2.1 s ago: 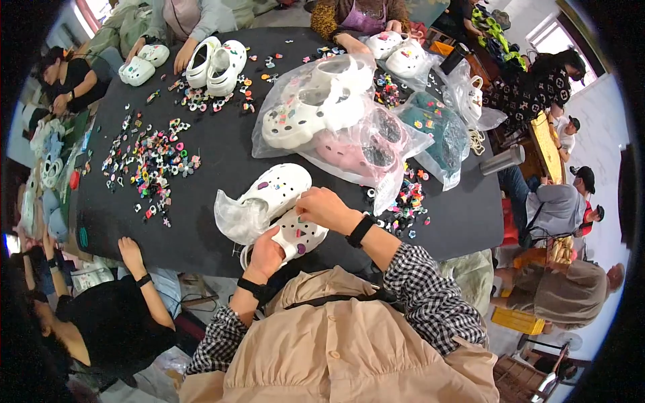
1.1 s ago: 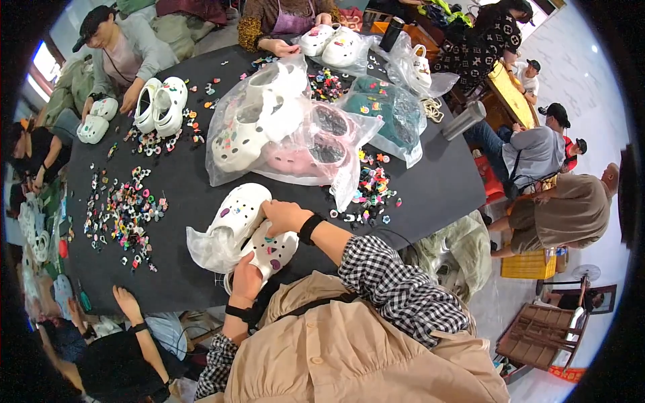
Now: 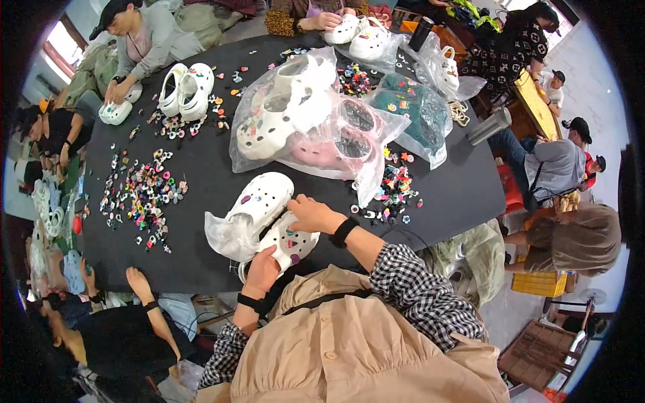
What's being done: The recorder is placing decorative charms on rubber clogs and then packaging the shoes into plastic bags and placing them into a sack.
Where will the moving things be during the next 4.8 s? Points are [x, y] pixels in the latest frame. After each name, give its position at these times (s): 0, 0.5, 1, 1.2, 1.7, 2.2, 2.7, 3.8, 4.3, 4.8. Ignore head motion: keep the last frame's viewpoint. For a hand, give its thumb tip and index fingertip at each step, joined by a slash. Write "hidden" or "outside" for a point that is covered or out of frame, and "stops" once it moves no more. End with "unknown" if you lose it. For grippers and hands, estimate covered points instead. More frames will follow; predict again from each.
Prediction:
white clog stuffed with a plastic bag: [258, 204] [258, 204] [258, 204] [258, 204] [258, 204] [258, 204] [258, 204] [253, 206] [249, 204] [245, 203]
small shoe charm: hidden hidden hidden hidden hidden hidden [386, 190] [276, 193] [276, 193] hidden
left hand: [274, 246]/[282, 235] [272, 241]/[283, 233] [266, 239]/[278, 232] [270, 240]/[279, 233] [270, 257]/[271, 242] [266, 265]/[261, 248] [264, 255]/[264, 238] [269, 228]/[258, 217] [271, 224]/[263, 217] [278, 230]/[270, 224]
right hand: [292, 231]/[291, 209] [290, 227]/[289, 207] [361, 208]/[359, 203] [403, 198]/[404, 196] [387, 217]/[398, 203] [382, 190]/[386, 182] [379, 191]/[384, 187] [279, 196]/[278, 190] [286, 201]/[281, 194] [290, 210]/[277, 171]

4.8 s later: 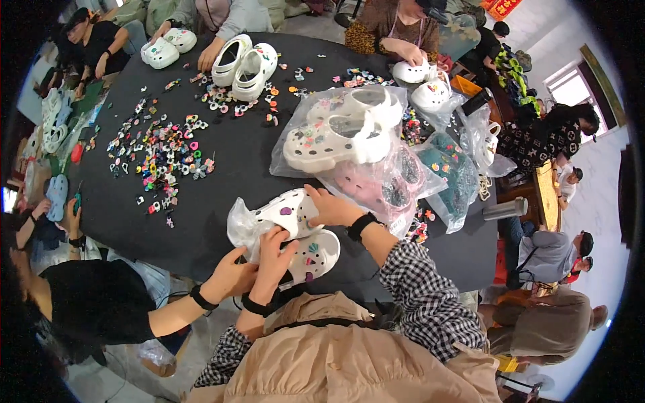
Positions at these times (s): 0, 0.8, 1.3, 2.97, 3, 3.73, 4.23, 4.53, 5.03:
white clog with balloon and purple charms: [311, 257] [250, 235] hidden [82, 228] stops
white clog stuffed with a plastic bag: [284, 215] [215, 202] [89, 234] stops
pair of white clogs with colorful charms: [340, 131] [344, 131] [323, 162] [272, 217] [272, 217] [279, 219] [271, 222] [256, 243] [255, 239]
clear plastic bag: [331, 133] [334, 134] [314, 160] [269, 227] [269, 227] [275, 221] [279, 216] [387, 166] [393, 194]
left hand: [297, 245]/[290, 236] [233, 236]/[232, 226] [268, 259]/[264, 241] [207, 238]/[207, 228] [204, 246]/[205, 238] [240, 249]/[231, 225] [232, 253]/[231, 243] [217, 264]/[216, 253] [223, 266]/[224, 251]
right hand: [311, 229]/[310, 186] [362, 141]/[354, 128] [313, 178]/[313, 171] [335, 198]/[334, 188] [332, 190]/[332, 180] [327, 177]/[324, 182] [337, 176]/[331, 178] [481, 144]/[480, 132] [460, 216]/[462, 201]

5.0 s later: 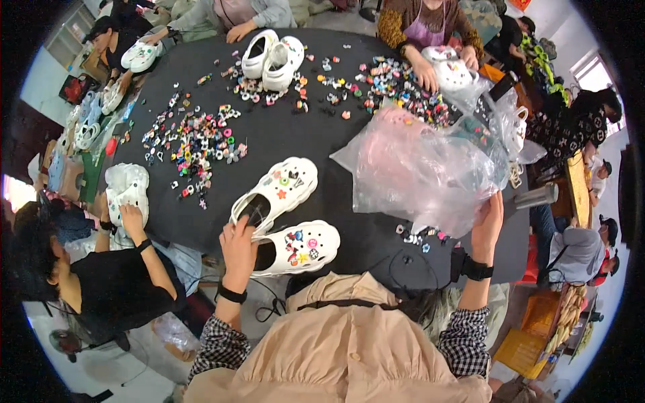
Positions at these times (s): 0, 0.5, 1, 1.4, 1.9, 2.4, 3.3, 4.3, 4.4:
pair of white clogs with colorful charms: [285, 220] [284, 216] [297, 213] [300, 211] [264, 207] [241, 180] [340, 197] [311, 155] [314, 153]
clear plastic bag: [421, 176] [403, 189] [397, 187] [405, 188] [377, 183] [384, 198] [406, 188] [319, 145] [321, 144]
left hand: [253, 245]/[254, 231] [260, 233]/[262, 226] [294, 242]/[278, 231] [292, 232]/[282, 223] [249, 241]/[244, 231] [230, 233]/[220, 209] [287, 223]/[289, 212] [267, 230]/[257, 219] [273, 229]/[263, 218]
right hand: [489, 197]/[490, 182] [465, 219]/[466, 190] [425, 217]/[421, 201] [354, 193]/[351, 189] [368, 194]/[364, 177] [346, 209]/[354, 163] [294, 174]/[298, 158] [303, 246]/[301, 233] [302, 239]/[298, 223]

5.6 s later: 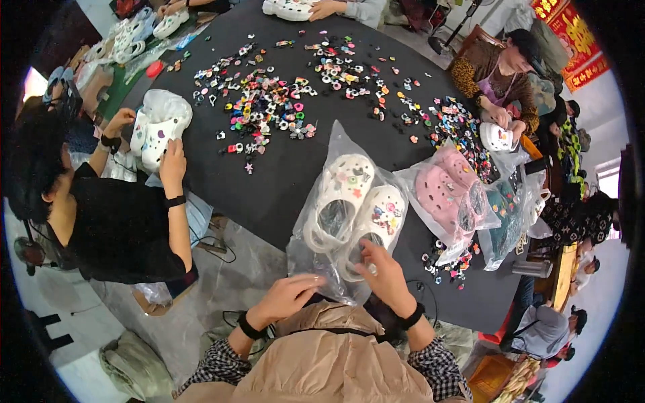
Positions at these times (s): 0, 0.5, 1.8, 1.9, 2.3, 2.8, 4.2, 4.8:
pair of white clogs with colorful charms: [358, 212] [353, 213] [211, 356] [214, 361] [240, 381] [233, 388] hidden hidden
clear plastic bag: [348, 220] [348, 217] [210, 355] [212, 360] [242, 381] [234, 387] hidden hidden
green woven sack: [246, 348] [246, 348] [245, 371] [243, 367] [236, 378] outside [241, 377] outside
left hand: [311, 291]/[322, 282] [281, 267]/[282, 265] [291, 382]/[290, 380] [293, 380]/[288, 379] [280, 397]/[278, 399] outside outside outside
right hand: [359, 266]/[363, 243] [348, 254]/[347, 237] [207, 348]/[209, 345] [206, 353]/[206, 350] [227, 372]/[229, 372] [227, 383]/[224, 382] [201, 292]/[200, 292] [220, 379]/[215, 386]

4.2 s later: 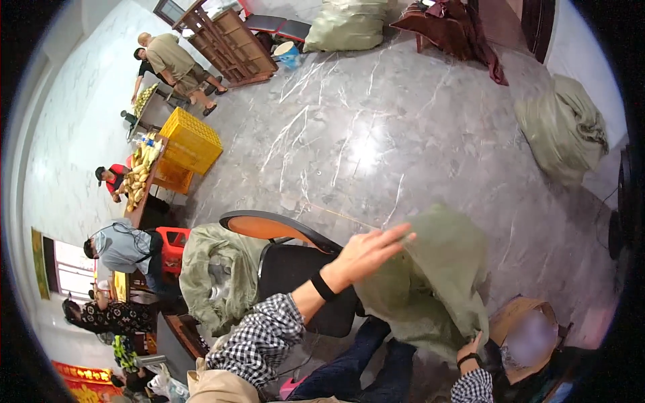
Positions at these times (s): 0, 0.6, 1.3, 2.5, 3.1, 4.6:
green woven sack: [428, 282] [414, 278] [388, 298] hidden hidden hidden
left hand: [381, 246]/[411, 236] [318, 250]/[324, 240] outside/[304, 399] outside outside outside
right hand: [469, 353]/[474, 345] [457, 294]/[469, 267] [366, 339]/[362, 328] outside outside outside

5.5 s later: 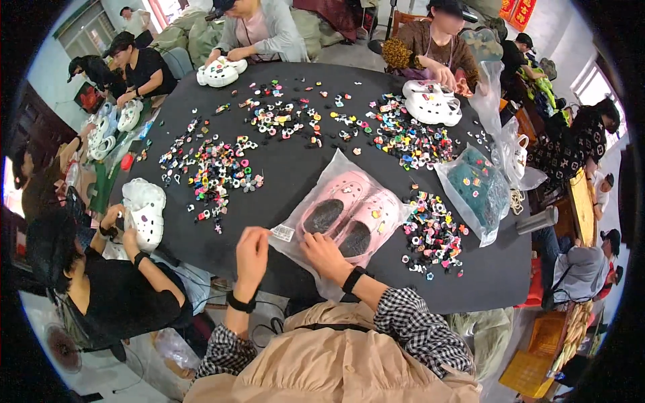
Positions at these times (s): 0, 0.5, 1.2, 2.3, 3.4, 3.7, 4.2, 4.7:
pair of pink clogs: [350, 215] [352, 218] [346, 234] [278, 228] [306, 208] stops
clear plastic bag with barcode label: [338, 222] [340, 223] [338, 235] [432, 200] [343, 239] [340, 235] [328, 231] [312, 229]
left hand: [268, 236]/[270, 236] [319, 261]/[321, 245] [333, 257]/[333, 243] [265, 250]/[258, 244] [274, 270]/[273, 242] [282, 261]/[283, 251] [261, 234]/[260, 218] [249, 240]/[254, 231]
right hand: [307, 254]/[306, 245] [305, 264]/[305, 253] [390, 195]/[391, 193] [478, 188]/[472, 170] [314, 293]/[309, 288] [334, 296]/[323, 281] [386, 247]/[392, 226] [360, 267]/[344, 251]

